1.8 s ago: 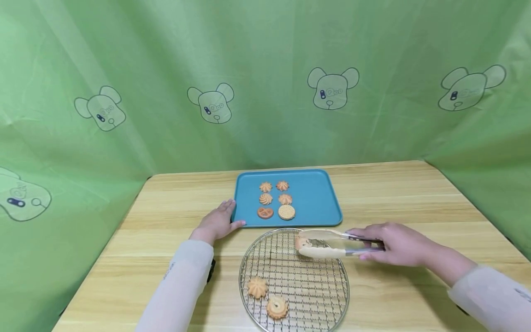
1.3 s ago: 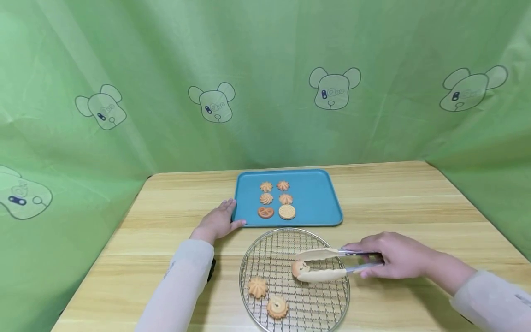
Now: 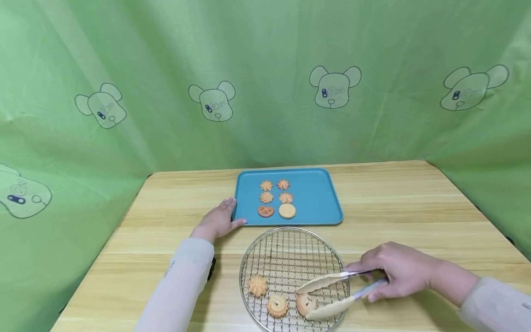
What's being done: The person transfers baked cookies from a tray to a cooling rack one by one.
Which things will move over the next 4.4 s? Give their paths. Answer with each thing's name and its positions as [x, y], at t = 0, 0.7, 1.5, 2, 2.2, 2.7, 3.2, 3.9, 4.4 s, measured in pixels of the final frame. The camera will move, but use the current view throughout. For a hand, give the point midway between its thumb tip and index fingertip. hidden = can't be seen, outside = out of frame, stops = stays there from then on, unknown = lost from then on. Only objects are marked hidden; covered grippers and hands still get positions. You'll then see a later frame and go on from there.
metal tongs with cream tips: [344, 289] [342, 274] [333, 244] [328, 230] [328, 225] [321, 215] [320, 214] [316, 214] [316, 214]
right hand: [367, 282] [361, 269] [352, 241] [348, 228] [346, 224] [341, 214] [338, 213] [334, 213] [332, 213]

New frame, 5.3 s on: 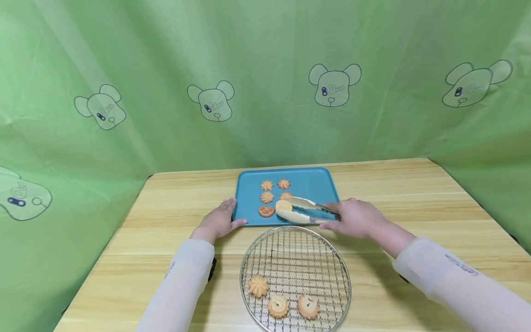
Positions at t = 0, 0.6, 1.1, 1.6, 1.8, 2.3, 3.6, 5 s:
metal tongs with cream tips: [314, 213] [318, 212] [327, 221] [340, 232] [345, 236] [357, 247] [363, 266] [343, 239]
flat round dotted biscuit: [284, 207] [285, 203] [291, 215] [301, 230] [305, 236] [316, 250] [324, 278] [323, 280]
right hand: [333, 213] [339, 213] [349, 221] [362, 231] [368, 236] [379, 245] [385, 262] [364, 239]

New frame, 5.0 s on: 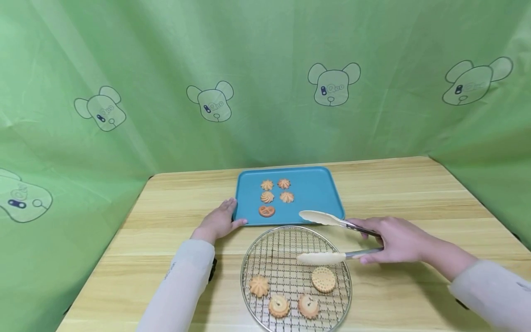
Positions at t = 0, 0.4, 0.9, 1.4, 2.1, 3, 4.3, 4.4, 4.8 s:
metal tongs with cream tips: [344, 239] [333, 229] [321, 215] [317, 206] [313, 205] [312, 203] [323, 207] [322, 209] [314, 219]
flower-shaped piped cookie: [287, 197] [287, 197] [287, 197] [287, 197] [287, 197] [287, 195] [295, 197] [293, 200] [282, 211]
right hand: [365, 238] [352, 228] [341, 214] [337, 207] [332, 204] [329, 204] [343, 208] [342, 210] [336, 220]

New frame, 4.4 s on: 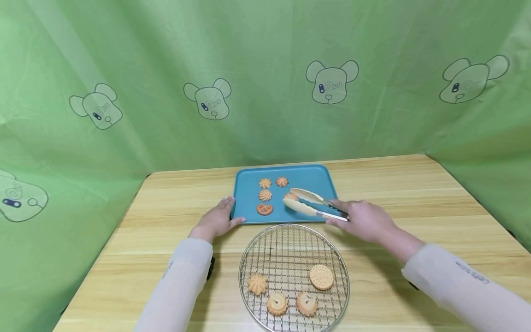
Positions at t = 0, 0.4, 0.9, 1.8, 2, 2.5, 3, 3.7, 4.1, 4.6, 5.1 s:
metal tongs with cream tips: [319, 207] [312, 217] [303, 232] [295, 251] [295, 252] [295, 254] [295, 252] [298, 238] [303, 219] [306, 205] [307, 195]
flower-shaped piped cookie: [291, 198] [280, 209] [270, 227] [260, 251] [260, 253] [260, 256] stops
right hand: [340, 208] [333, 218] [324, 233] [317, 249] [317, 251] [317, 252] [316, 249] [319, 236] [322, 219] [325, 205] [326, 195]

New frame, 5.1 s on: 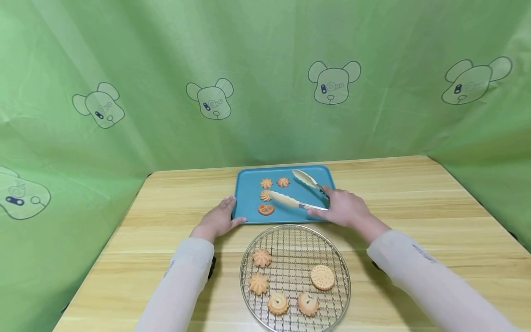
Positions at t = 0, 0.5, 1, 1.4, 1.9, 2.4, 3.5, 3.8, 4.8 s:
metal tongs with cream tips: [309, 196] [309, 193] [305, 191] [304, 190] [303, 189] [304, 189] [317, 195] [317, 201] [322, 231]
flower-shaped piped cookie: [283, 182] [283, 182] [283, 182] [283, 182] [284, 181] [285, 181] [290, 186] [288, 191] [282, 229]
right hand: [328, 196] [326, 192] [323, 191] [321, 190] [320, 190] [322, 190] [336, 197] [337, 202] [342, 230]

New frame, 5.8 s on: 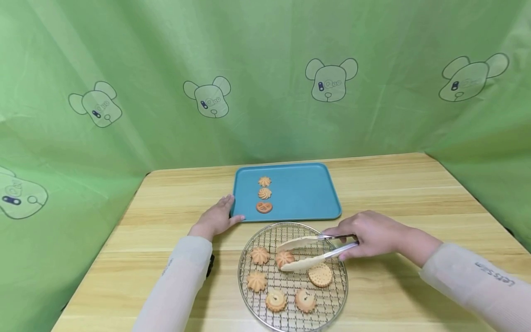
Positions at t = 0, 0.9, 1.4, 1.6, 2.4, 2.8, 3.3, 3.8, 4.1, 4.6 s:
metal tongs with cream tips: [321, 247] [321, 253] [319, 251] [317, 247] [313, 229] [309, 219] [305, 213] [296, 208] [294, 207] [289, 207]
right hand: [342, 244] [339, 250] [338, 246] [336, 243] [330, 226] [328, 218] [323, 210] [315, 206] [312, 206] [306, 206]

